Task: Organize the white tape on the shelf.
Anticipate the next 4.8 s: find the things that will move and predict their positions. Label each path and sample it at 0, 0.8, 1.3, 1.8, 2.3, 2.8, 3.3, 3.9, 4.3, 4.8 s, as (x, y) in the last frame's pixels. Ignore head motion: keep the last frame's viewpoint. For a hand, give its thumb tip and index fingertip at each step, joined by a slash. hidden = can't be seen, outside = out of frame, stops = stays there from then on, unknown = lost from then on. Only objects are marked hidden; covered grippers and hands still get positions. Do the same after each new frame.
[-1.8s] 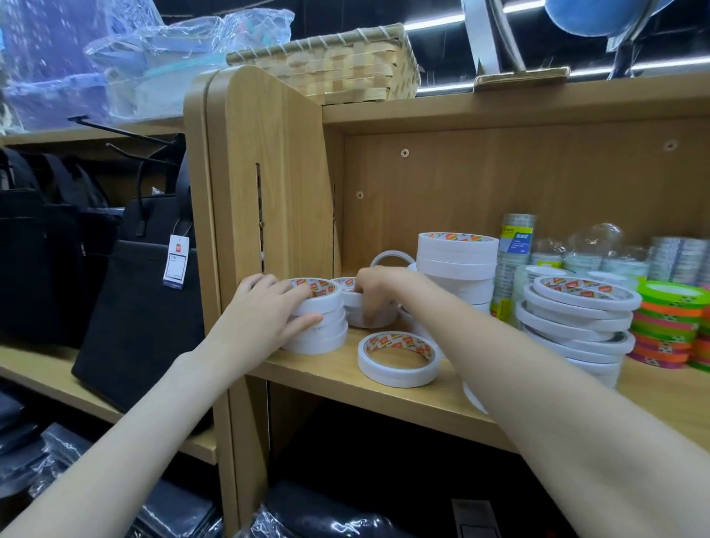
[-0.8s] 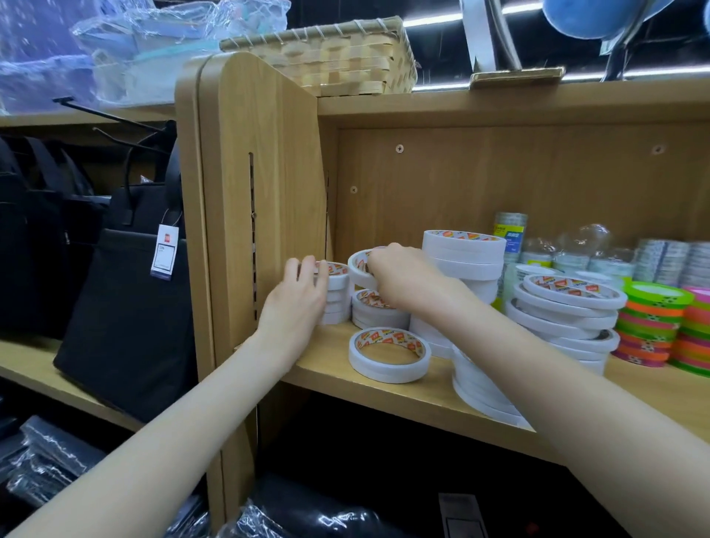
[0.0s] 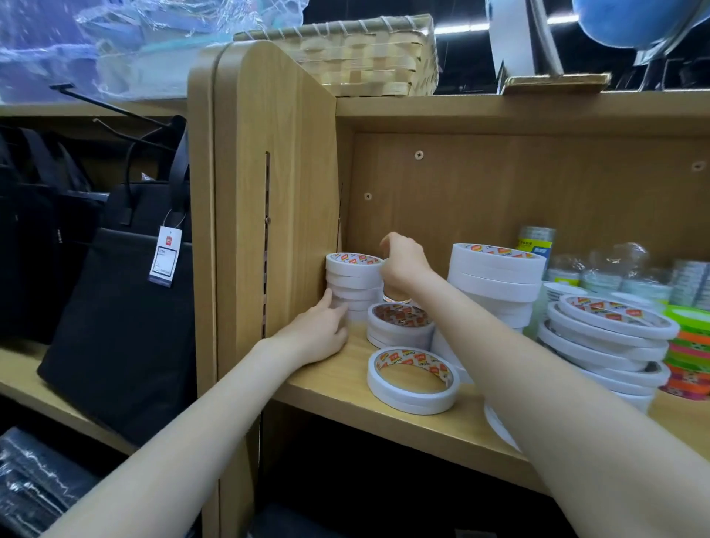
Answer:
stack of narrow white tape rolls: (354, 286) (354, 282) (353, 283) (369, 280) stops
tall stack of wide white tape rolls: (491, 300) (491, 300) (491, 300) (491, 300) (491, 300) (491, 300) (494, 315) (500, 313) (501, 316) (482, 314)
white tape roll: (394, 272) (390, 264) (389, 260) (384, 251) (393, 343) (402, 226) (395, 247) (403, 253) stops
left hand: (345, 323)/(349, 295) (345, 310)/(359, 263) (345, 309)/(360, 260) (345, 318)/(357, 287) (350, 325)/(365, 291) (352, 250)/(352, 244) (356, 278)/(344, 244) (349, 303)/(346, 268) (428, 339)/(417, 329) (433, 385)/(397, 331)
right hand: (392, 263)/(383, 247) (392, 271)/(393, 257) (397, 262)/(395, 259) (376, 240)/(368, 225) (386, 328)/(372, 296) (444, 249)/(438, 234) (442, 273)/(442, 243) (469, 304)/(466, 249) (486, 326)/(483, 234) (498, 328)/(476, 242)

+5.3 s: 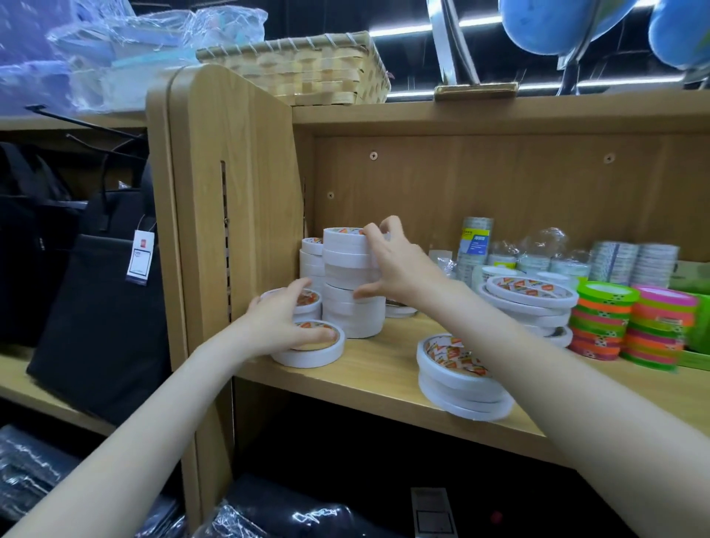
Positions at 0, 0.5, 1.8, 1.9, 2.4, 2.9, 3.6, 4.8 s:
tall stack of wide white tape rolls: (354, 283) (358, 281) (356, 282) (356, 283) (356, 282) (363, 279) (372, 273) (374, 269)
white tape roll: hidden (403, 304) (425, 317) (428, 328) stops
left hand: (345, 332)/(314, 275) (371, 311)/(319, 249) (361, 305)/(323, 271) (361, 305)/(323, 273) (363, 305)/(326, 273) (370, 300)/(336, 281) (371, 291)/(343, 265) (330, 279)/(341, 254)
right hand: (355, 296)/(366, 238) (408, 296)/(396, 256) (413, 312)/(423, 302) (397, 304)/(410, 309) (401, 294)/(399, 297) (393, 269)/(409, 289) (408, 304)/(393, 289) (398, 271)/(405, 220)

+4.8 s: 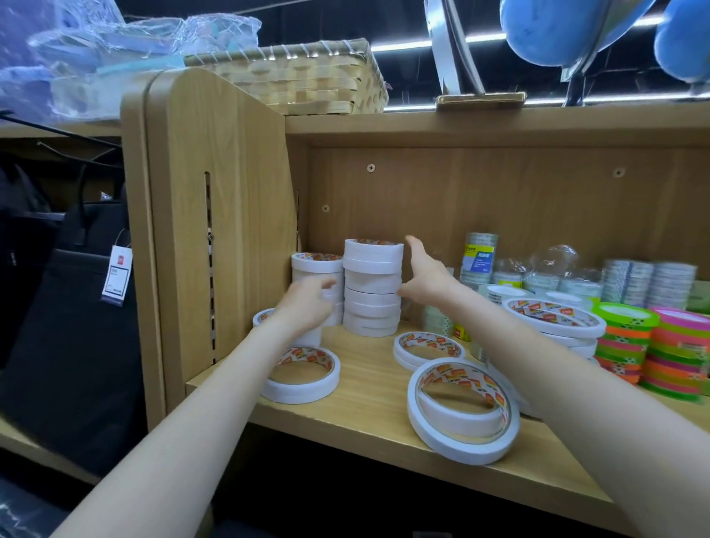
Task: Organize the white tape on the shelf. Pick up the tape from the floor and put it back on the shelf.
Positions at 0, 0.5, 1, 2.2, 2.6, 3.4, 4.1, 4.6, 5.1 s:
thin white tape roll: (463, 410) (463, 410) (464, 409) (369, 302) (313, 247) (323, 246) stops
left hand: (325, 299)/(337, 272) (314, 309)/(316, 266) (313, 337)/(316, 331) (292, 314)/(296, 309) (278, 300)/(281, 283) (441, 427)/(457, 409) outside outside outside
right hand: (398, 290)/(405, 235) (383, 271)/(375, 239) (431, 378)/(407, 354) (395, 330)/(419, 319) (312, 260)/(317, 240) (532, 374)/(517, 360) unknown

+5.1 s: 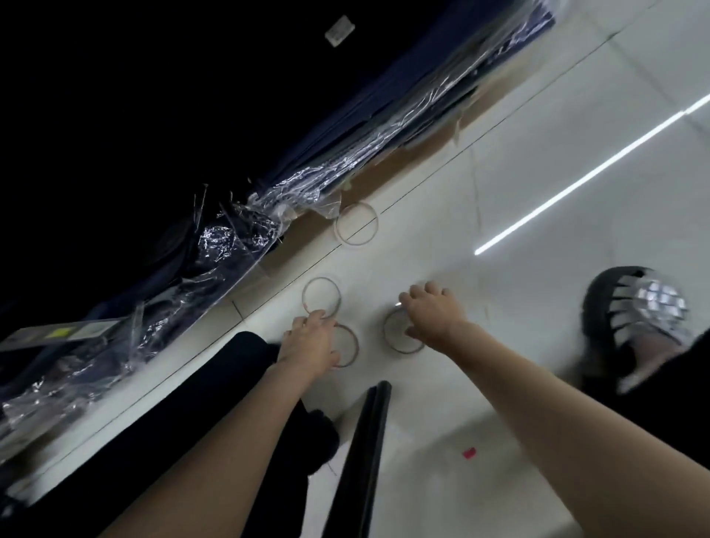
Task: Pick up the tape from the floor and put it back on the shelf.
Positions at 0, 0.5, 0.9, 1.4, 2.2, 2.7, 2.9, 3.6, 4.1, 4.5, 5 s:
thin white tape roll: (322, 297) (323, 292) (354, 281) hidden hidden hidden hidden hidden hidden hidden hidden
thin white tape roll: (338, 345) (338, 345) (364, 304) hidden hidden hidden hidden hidden hidden hidden hidden
thin white tape roll: (404, 329) (395, 289) (424, 291) hidden hidden hidden hidden hidden hidden hidden hidden
thin white tape roll: (356, 223) (356, 223) (427, 277) hidden hidden hidden hidden hidden hidden hidden hidden
left hand: (337, 347)/(336, 312) (341, 321)/(331, 291) (354, 291)/(344, 275) unknown
right hand: (408, 320)/(404, 293) (387, 266)/(386, 269) (438, 270)/(421, 251) unknown

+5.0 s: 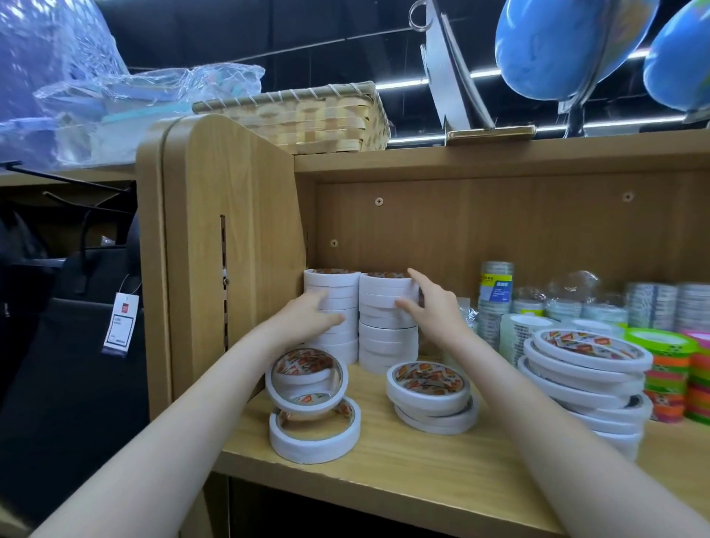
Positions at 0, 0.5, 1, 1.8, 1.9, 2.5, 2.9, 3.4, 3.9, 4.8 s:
white tape roll: (315, 429) (315, 429) (315, 429) (325, 382) (323, 350) (305, 344) stops
white tape roll: (436, 413) (436, 413) (432, 414) (427, 415) (427, 414) (419, 405) (393, 412) (375, 396) stops
thin white tape roll: (306, 378) (306, 378) (300, 393) (281, 356) (281, 356) hidden hidden hidden hidden hidden
thin white tape roll: (428, 393) (428, 393) (428, 393) (429, 394) (427, 394) (419, 388) (394, 394) (376, 379) stops
thin white tape roll: (428, 380) (428, 380) (428, 380) (426, 386) (426, 385) (418, 379) (392, 382) (375, 367) stops
left hand: (345, 313)/(326, 282) (324, 323)/(324, 303) (273, 370)/(288, 348) (310, 404)/(306, 394) (309, 373)/(304, 363) (294, 352)/(289, 326) (292, 365)/(278, 330) (294, 354)/(276, 351) (313, 369)/(286, 321) (311, 367)/(283, 321)
right hand: (396, 296)/(413, 265) (399, 310)/(419, 277) (336, 397)/(323, 389) (425, 424)/(428, 393) (423, 431)/(426, 391) (401, 421)/(407, 378) (382, 429)/(393, 362) (361, 395)/(392, 341) (373, 309)/(421, 289) (372, 322)/(420, 272)

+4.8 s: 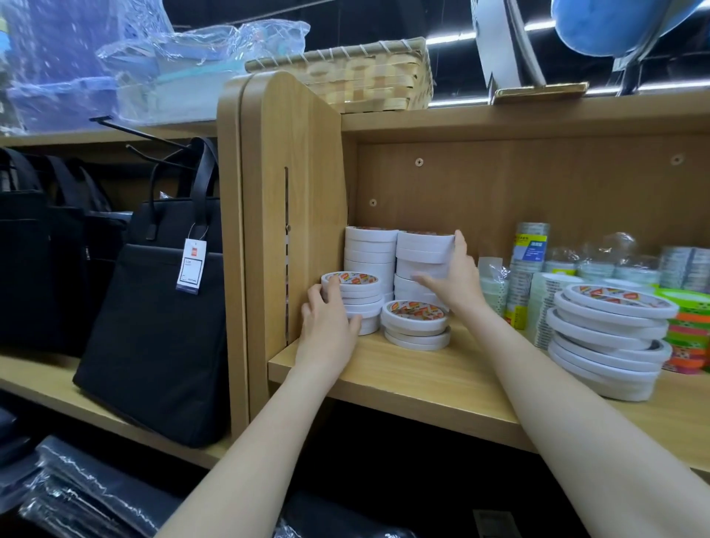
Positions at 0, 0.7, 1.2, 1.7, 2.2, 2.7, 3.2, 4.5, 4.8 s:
tall stack of wide white tape rolls: (424, 273) (448, 265) stops
uneven stack of thin white tape rolls: (608, 341) (608, 341) (612, 341) (519, 328) (512, 325) (517, 326) (434, 264) (418, 299) (418, 299)
left hand: (356, 309)/(331, 268) (353, 306)/(337, 270) (500, 346)/(476, 298) (532, 360)/(488, 299) (530, 352)/(488, 304) (537, 376)/(479, 299) (444, 302)/(396, 232) (339, 302)/(311, 279) (351, 309)/(321, 270)
right hand: (410, 274)/(457, 231) (465, 272)/(492, 241) (622, 322)/(638, 291) (534, 310)/(571, 271) (535, 293)/(541, 275) (534, 311)/(536, 277) (449, 247)/(457, 228) (358, 234)/(382, 235) (345, 276)/(376, 273)

